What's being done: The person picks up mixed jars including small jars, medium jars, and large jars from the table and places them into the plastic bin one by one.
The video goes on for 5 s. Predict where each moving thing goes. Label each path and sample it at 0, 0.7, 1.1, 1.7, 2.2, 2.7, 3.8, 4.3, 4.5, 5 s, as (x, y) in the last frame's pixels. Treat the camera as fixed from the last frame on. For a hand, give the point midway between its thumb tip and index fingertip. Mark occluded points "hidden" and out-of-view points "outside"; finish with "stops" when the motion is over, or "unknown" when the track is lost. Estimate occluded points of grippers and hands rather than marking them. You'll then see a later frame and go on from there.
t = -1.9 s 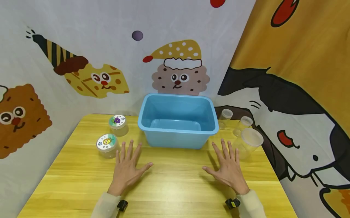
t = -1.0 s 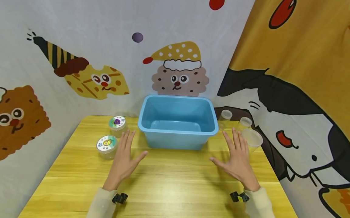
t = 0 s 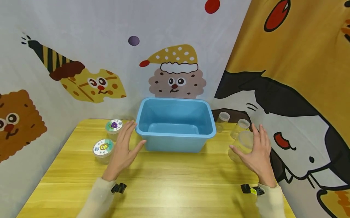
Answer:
large clear plastic jar: (242, 146) (244, 146) (244, 147) (244, 147) (243, 145) (242, 141) (239, 130) (237, 124) (237, 121) (232, 116)
left hand: (141, 133) (148, 135) stops
right hand: (244, 137) (252, 138) (252, 140) (251, 142) (250, 141) (248, 136) (243, 125) (242, 120) (241, 117) (234, 113)

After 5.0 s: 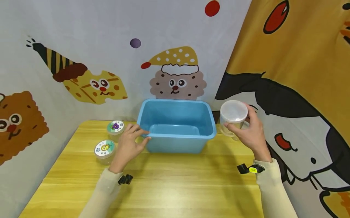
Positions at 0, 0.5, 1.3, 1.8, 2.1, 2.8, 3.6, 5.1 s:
large clear plastic jar: (232, 117) (225, 113) (203, 115) (165, 126) stops
right hand: (234, 114) (226, 110) (203, 114) (195, 116) (197, 117) (204, 116) (214, 115) (233, 115)

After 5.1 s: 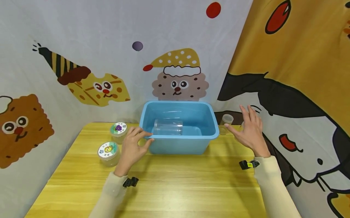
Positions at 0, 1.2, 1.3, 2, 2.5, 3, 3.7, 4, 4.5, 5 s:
right hand: (235, 115) (246, 119) (247, 119) (251, 121) (253, 125) (251, 127) (251, 127) (253, 127) (253, 126) (250, 124)

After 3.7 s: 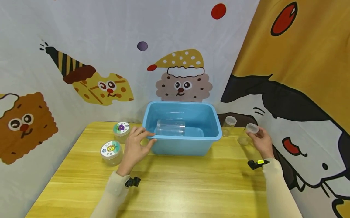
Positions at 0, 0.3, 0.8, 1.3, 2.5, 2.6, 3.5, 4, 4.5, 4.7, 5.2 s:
medium clear plastic jar: (248, 134) (250, 134) (249, 134) (246, 132) (240, 122) (240, 122) (234, 114) (228, 110) (220, 108) (217, 108) (207, 113)
right hand: (255, 129) (257, 129) (256, 128) (254, 126) (246, 118) (245, 117) (237, 109) (230, 106) (220, 106) (216, 106) (208, 111)

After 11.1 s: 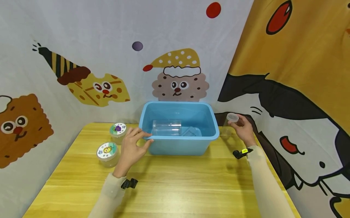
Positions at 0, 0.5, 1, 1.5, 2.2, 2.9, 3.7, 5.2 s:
small clear plastic jar: (230, 124) (230, 122) (228, 119) (225, 115) (221, 111) (216, 108) (204, 110) hidden
right hand: (234, 118) (235, 116) (232, 114) (228, 110) (223, 106) (215, 106) (203, 110) (204, 117)

